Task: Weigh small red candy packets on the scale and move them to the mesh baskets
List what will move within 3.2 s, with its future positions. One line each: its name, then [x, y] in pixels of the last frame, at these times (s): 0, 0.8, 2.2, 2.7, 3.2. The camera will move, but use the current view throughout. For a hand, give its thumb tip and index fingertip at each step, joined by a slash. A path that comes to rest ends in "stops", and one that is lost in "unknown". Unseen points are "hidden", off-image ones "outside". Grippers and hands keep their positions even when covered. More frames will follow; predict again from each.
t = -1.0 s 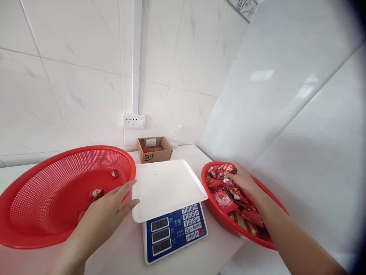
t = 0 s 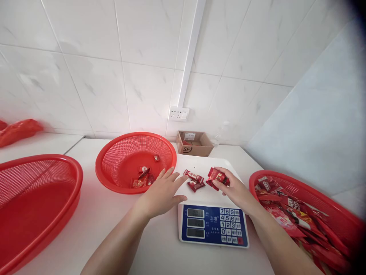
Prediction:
red candy packet with gold lettering: [218, 177] [210, 192] [206, 194] stops
small red and black candy packet: [213, 184] [205, 180] stops
left hand: [186, 197]/[189, 177] [186, 199]/[189, 179] [189, 202]/[192, 185] stops
right hand: [214, 178]/[213, 168] [206, 186]/[201, 177] [286, 210]/[278, 200] [269, 198]/[270, 197] [264, 190]/[267, 190]

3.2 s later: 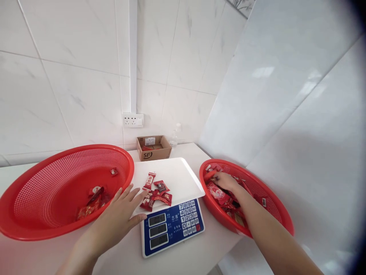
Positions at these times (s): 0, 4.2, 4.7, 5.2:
red candy packet with white square label: hidden [213, 168] [153, 182] [152, 183]
right hand: [211, 177]/[213, 177] [215, 170]/[215, 167] [158, 187]/[156, 175] [160, 195]/[157, 182]

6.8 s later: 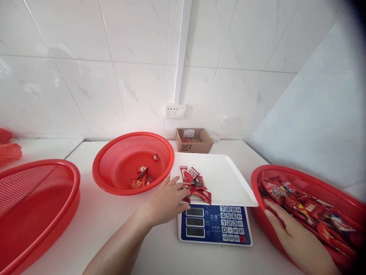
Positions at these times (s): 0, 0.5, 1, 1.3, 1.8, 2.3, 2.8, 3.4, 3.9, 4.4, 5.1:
left hand: [190, 205]/[193, 196] [189, 206]/[192, 195] [191, 203]/[191, 198] [191, 201]/[187, 197] [178, 197]/[186, 201] [182, 195]/[187, 201] [188, 200]/[196, 202] [189, 202]/[194, 204] [195, 204]/[196, 193] [202, 199]/[197, 188] [192, 196]/[193, 181]
right hand: [266, 212]/[264, 203] [231, 211]/[227, 198] [201, 200]/[198, 193] [203, 197]/[199, 193] [212, 198]/[205, 195] [208, 198]/[202, 196] [208, 198]/[202, 194] [200, 205]/[197, 194] [202, 190]/[198, 183] [205, 191]/[202, 181] [208, 194]/[204, 184]

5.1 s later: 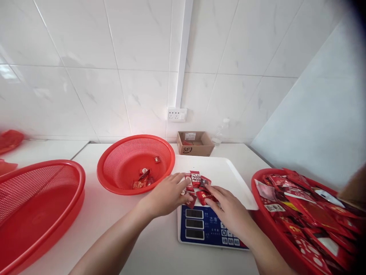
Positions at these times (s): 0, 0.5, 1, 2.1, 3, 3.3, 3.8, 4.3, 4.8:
round red mesh basket: [136, 164] [136, 164] [138, 164] [104, 158] [130, 170] stops
narrow red and white candy packet: [188, 181] [188, 181] [188, 181] [188, 181] [188, 181] [188, 181] [188, 181] [195, 187] [162, 171]
dark red candy packet with white lettering: [191, 200] [185, 198] [185, 198] [185, 198] [185, 198] [192, 201] [169, 184] [147, 168] [147, 168]
right hand: [207, 196]/[204, 186] [232, 208]/[229, 194] [237, 215]/[233, 200] [233, 214]/[229, 200] [208, 200]/[204, 190] [206, 203]/[203, 192] stops

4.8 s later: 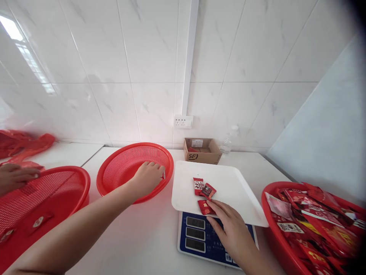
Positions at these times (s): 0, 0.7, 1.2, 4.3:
narrow red and white candy packet: [164, 175] [151, 178] stops
small red and black candy packet: [208, 191] [201, 188] [175, 169] hidden
red candy packet with white square label: [198, 186] [200, 183] [173, 166] hidden
left hand: [163, 176]/[163, 178] [197, 196]/[202, 194] [175, 172]/[177, 170] [170, 186]/[176, 176]
right hand: [208, 215]/[206, 202] [208, 215]/[205, 203] [209, 214]/[206, 203] [325, 216]/[312, 206]

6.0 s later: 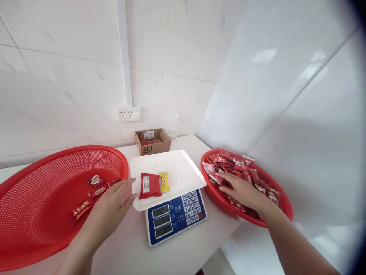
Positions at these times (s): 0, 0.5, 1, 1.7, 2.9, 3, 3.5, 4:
slim red candy packet with white label: hidden hidden hidden hidden [231, 154] [231, 152] [167, 186] [168, 193]
bright red snack packet: hidden hidden hidden hidden [240, 170] [240, 170] [192, 195] [182, 179]
left hand: [133, 193]/[135, 179] [134, 194]/[136, 180] [135, 195]/[137, 181] [134, 196]/[137, 181] [131, 197]/[135, 181] [131, 197]/[135, 181] [137, 201]/[140, 184] [138, 201]/[141, 185]
right hand: [220, 185]/[214, 172] [233, 171]/[227, 163] [226, 180]/[223, 167] [227, 164]/[224, 161] [235, 154]/[235, 157] [236, 153]/[237, 156] [173, 182]/[174, 183] [171, 163]/[171, 163]

